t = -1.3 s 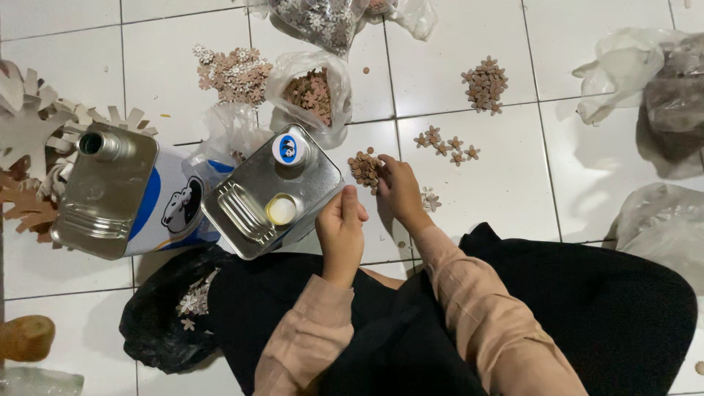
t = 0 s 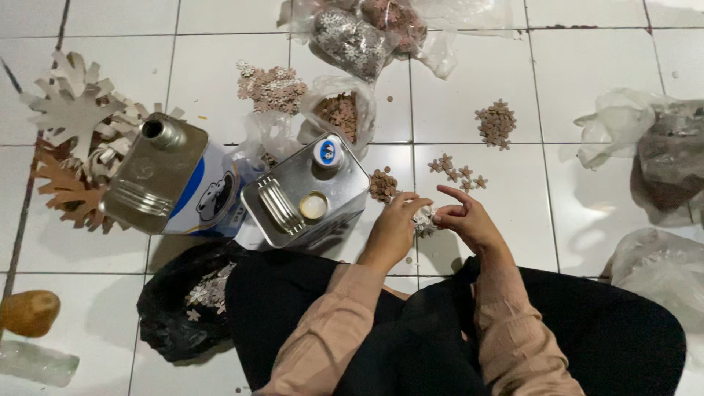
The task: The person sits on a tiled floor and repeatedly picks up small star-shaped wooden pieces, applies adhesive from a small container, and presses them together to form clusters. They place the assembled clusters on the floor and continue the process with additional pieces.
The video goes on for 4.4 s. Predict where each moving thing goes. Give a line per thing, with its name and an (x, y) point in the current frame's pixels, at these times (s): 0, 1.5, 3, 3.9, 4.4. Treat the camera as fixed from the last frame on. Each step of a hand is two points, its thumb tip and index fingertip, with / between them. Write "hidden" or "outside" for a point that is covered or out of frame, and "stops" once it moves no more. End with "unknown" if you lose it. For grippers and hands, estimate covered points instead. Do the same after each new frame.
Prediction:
small flower-shaped piece: (425, 213) hidden (409, 200) stops
left hand: (414, 222)/(427, 205) (432, 207)/(436, 198) (401, 206)/(400, 189) (402, 208)/(401, 191) (396, 206)/(396, 191)
right hand: (435, 217)/(438, 185) (324, 225)/(326, 200) (415, 229)/(413, 203) (413, 231)/(410, 205) (471, 207)/(468, 190)

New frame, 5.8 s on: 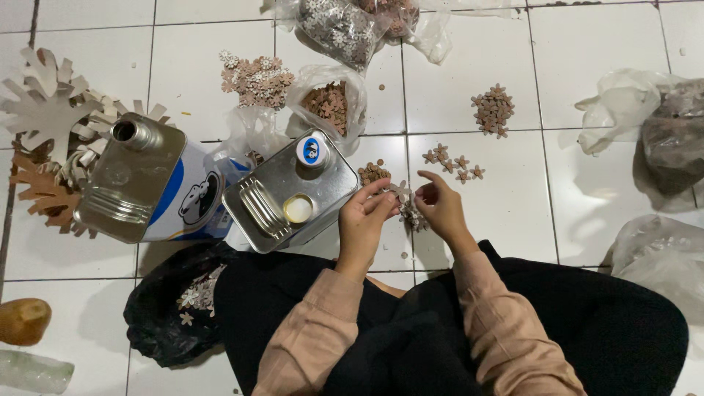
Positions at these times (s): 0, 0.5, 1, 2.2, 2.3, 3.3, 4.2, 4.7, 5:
tiny brown disc: (416, 196) (407, 193) (402, 195) (396, 199) (396, 199) hidden hidden hidden hidden
left hand: (390, 197)/(388, 180) (392, 198)/(390, 179) (396, 201)/(392, 181) (387, 195)/(385, 179) (386, 195)/(385, 179) (398, 210)/(394, 205) (386, 202)/(388, 209) (415, 219)/(413, 205) (420, 198)/(419, 188)
right hand: (416, 197)/(418, 171) (412, 203)/(427, 164) (407, 203)/(418, 166) (439, 187)/(441, 160) (435, 189)/(434, 165) (477, 172)/(491, 155) (425, 216)/(415, 185) (424, 212)/(428, 170) (384, 215)/(373, 188)

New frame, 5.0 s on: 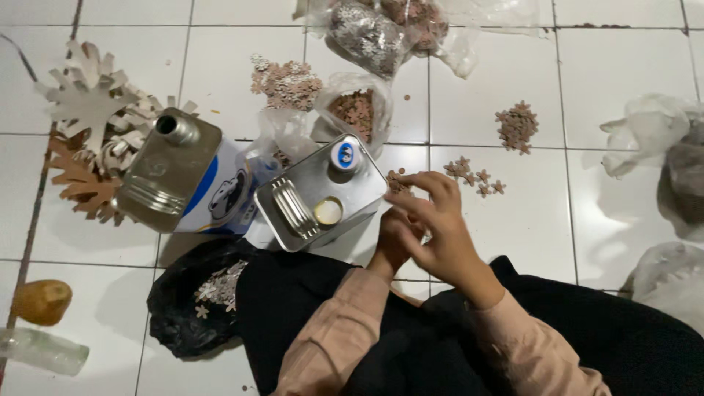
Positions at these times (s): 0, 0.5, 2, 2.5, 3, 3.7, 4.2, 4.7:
small flower-shaped piece: (439, 216) (455, 207) (432, 203) (426, 207) (424, 207) (420, 205) (414, 204) (413, 203)
left hand: (436, 209)/(436, 199) (436, 209)/(446, 191) (424, 206)/(425, 190) (418, 210)/(416, 190) (418, 211)/(416, 191) (413, 210)/(410, 192) (409, 210)/(406, 193) (407, 209)/(403, 191)
right hand: (403, 223)/(395, 196) (343, 223)/(339, 209) (451, 232)/(452, 203) (431, 234)/(428, 210) (431, 234)/(428, 209) (472, 214)/(467, 197) (404, 224)/(403, 205) (438, 196)/(464, 173)

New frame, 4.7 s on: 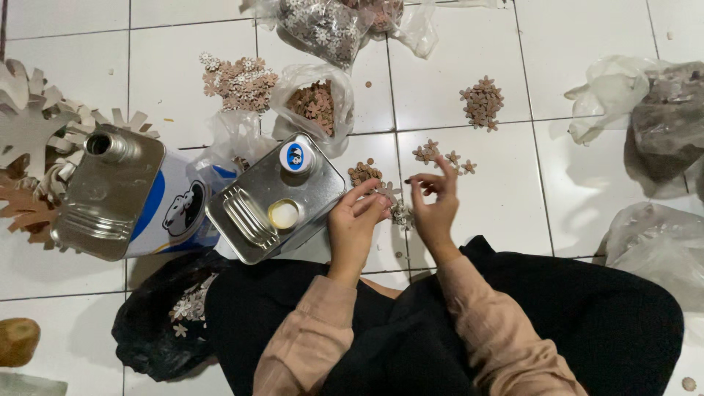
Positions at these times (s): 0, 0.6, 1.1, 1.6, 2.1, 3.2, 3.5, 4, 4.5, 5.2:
small flower-shaped piece: (389, 191) (396, 193) (399, 194) (390, 199) (391, 199) (406, 154) stops
tiny brown disc: (408, 181) (399, 191) (399, 194) (390, 199) (391, 199) (406, 154) stops
left hand: (382, 199)/(377, 180) (389, 201)/(383, 178) (389, 201)/(385, 179) (391, 201)/(380, 180) (381, 195)/(376, 177) (389, 202)/(383, 186) (377, 194)/(381, 192) (359, 193)/(377, 203) (367, 190)/(381, 196) (409, 199)/(410, 190)
right hand: (413, 181)/(436, 155) (406, 197)/(434, 163) (421, 189)/(452, 157) (444, 182)/(458, 152) (439, 183)/(447, 151) (439, 194)/(448, 176) (397, 183)/(401, 167) (413, 195)/(411, 173) (429, 211)/(419, 171) (420, 203)/(430, 144)

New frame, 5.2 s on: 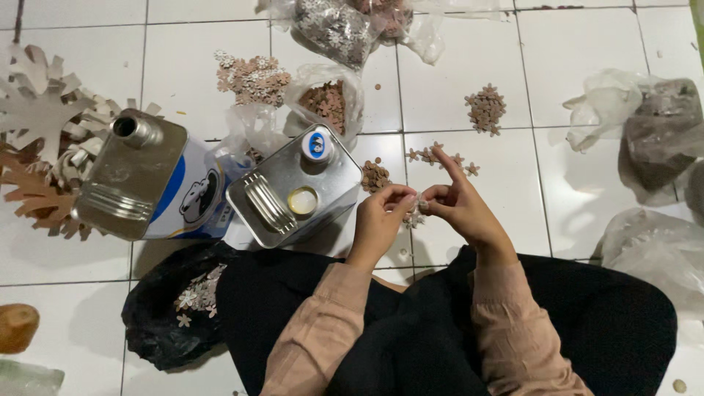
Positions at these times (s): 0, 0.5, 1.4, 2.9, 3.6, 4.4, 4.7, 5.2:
small flower-shaped piece: (420, 204) hidden hidden (402, 192) (402, 190) (395, 192) stops
left hand: (413, 200)/(413, 191) (423, 195)/(414, 180) (378, 180)/(385, 162) (396, 195)/(394, 180) (393, 195)/(394, 180) (384, 194)/(386, 180) stops
right hand: (423, 203)/(434, 147) (326, 216)/(318, 197) (337, 215)/(337, 186) (411, 216)/(405, 194) (411, 218)/(405, 195) (403, 206)/(401, 183) (386, 211)/(386, 193) (382, 207)/(379, 199)

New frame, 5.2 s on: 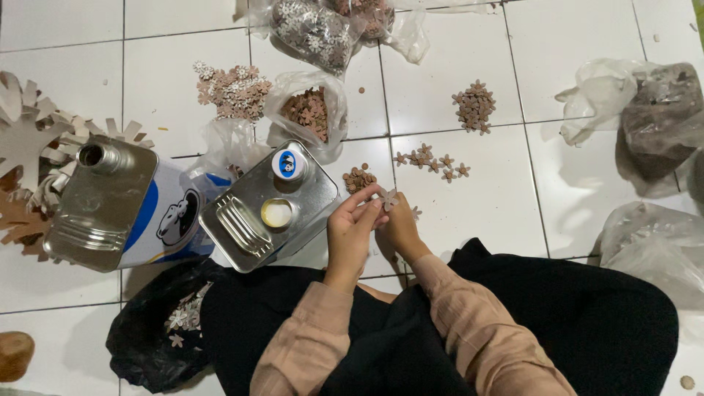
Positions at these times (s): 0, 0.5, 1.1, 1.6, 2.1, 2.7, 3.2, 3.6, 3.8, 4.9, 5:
small flower-shaped piece: (388, 199) (381, 196) (384, 196) (383, 195) (383, 196) (384, 200) (382, 201) (386, 201) (385, 202) (415, 169) (415, 169)
tiny brown disc: hidden (410, 183) (389, 194) (384, 194) (384, 195) (384, 199) hidden hidden hidden (415, 169) (415, 169)
left hand: (377, 202)/(378, 186) (373, 200)/(373, 185) (377, 199)/(376, 182) (376, 199)/(376, 182) (378, 200)/(372, 181) (373, 197)/(368, 176) (388, 206)/(369, 180) (387, 204)/(365, 177) (385, 205)/(365, 179) (373, 200)/(361, 183) (369, 202)/(362, 187)
right hand: (376, 210)/(373, 202) (411, 186)/(437, 155) (392, 200)/(408, 176) (404, 212)/(399, 188) (446, 198)/(464, 170) (437, 188)/(443, 158) (395, 198)/(396, 177) (401, 196)/(397, 178) (401, 194)/(396, 178) (441, 180)/(450, 167) (461, 188)/(470, 174)

